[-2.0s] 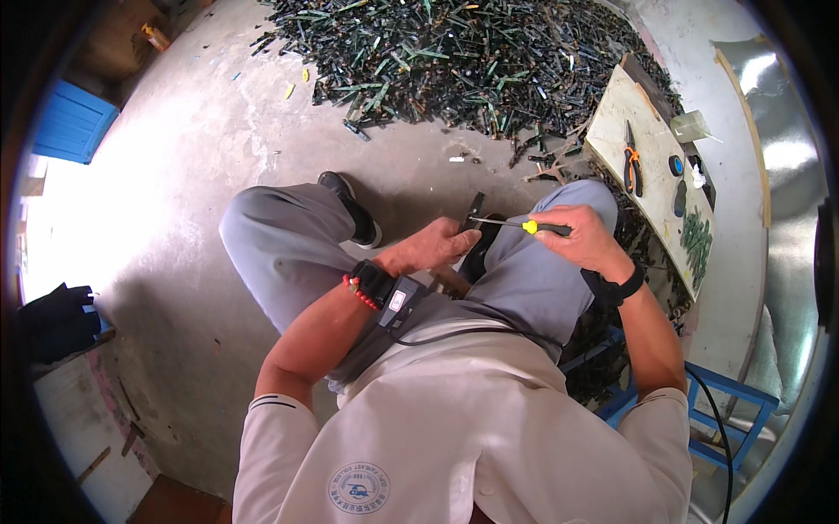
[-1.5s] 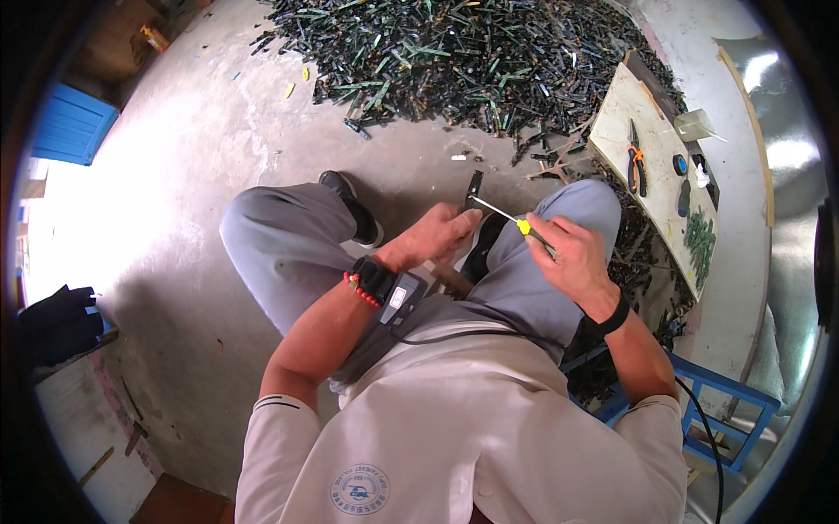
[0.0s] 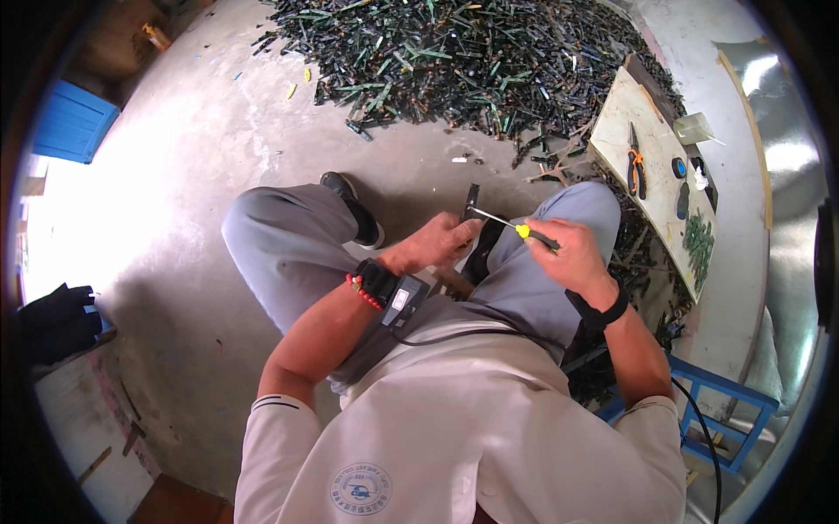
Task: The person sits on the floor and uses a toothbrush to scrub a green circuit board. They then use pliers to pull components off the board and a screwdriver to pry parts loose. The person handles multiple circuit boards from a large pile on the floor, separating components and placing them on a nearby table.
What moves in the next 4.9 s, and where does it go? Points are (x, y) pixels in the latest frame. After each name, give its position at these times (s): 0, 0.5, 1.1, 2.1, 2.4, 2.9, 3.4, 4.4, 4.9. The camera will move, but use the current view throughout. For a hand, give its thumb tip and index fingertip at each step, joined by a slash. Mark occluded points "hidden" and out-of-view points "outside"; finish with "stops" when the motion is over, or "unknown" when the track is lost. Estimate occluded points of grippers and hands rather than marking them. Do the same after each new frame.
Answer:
yellow and black screwdriver: (520, 231) (530, 231) (525, 236) (514, 235) (514, 231) (515, 229) (524, 223) (577, 223) (525, 231)
right hand: (533, 240)/(529, 221) (540, 241)/(535, 224) (534, 248)/(535, 232) (524, 245)/(523, 232) (523, 240)/(521, 224) (528, 240)/(521, 222) (536, 232)/(527, 215) (582, 233)/(582, 214) (534, 243)/(533, 224)

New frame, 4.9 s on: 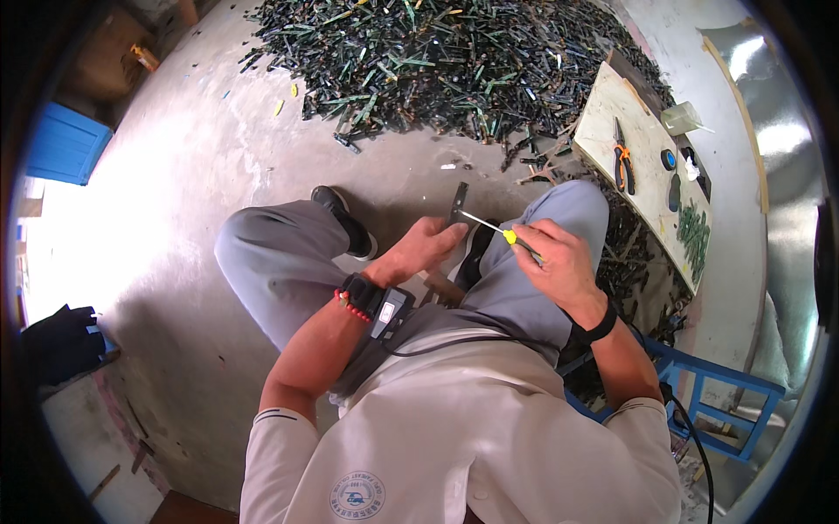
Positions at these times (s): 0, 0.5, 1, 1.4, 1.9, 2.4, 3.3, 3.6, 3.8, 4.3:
yellow and black screwdriver: (507, 236) (510, 234) (512, 235) (496, 255) (488, 266) (473, 265) (654, 179) stops
narrow black circuit board strip: (458, 204) (460, 214) (461, 219) (456, 224) (453, 229) (445, 228) (454, 206) (451, 205) (450, 206) (468, 230)
left hand: (466, 225)/(445, 249) (470, 235)/(444, 262) (469, 241)/(442, 270) (468, 249)/(441, 272) (461, 292)/(445, 274) (454, 252)/(440, 271) (458, 232)/(438, 254) (454, 230)/(435, 252) (456, 231)/(438, 250) (478, 247)/(457, 269)
right hand: (520, 247)/(518, 228) (524, 242)/(518, 226) (526, 244)/(516, 228) (509, 267)/(503, 252) (500, 285)/(495, 265) (487, 287)/(480, 267) (655, 182)/(658, 181) (659, 176)/(665, 178) (598, 191)/(598, 184) (478, 207)/(466, 216)

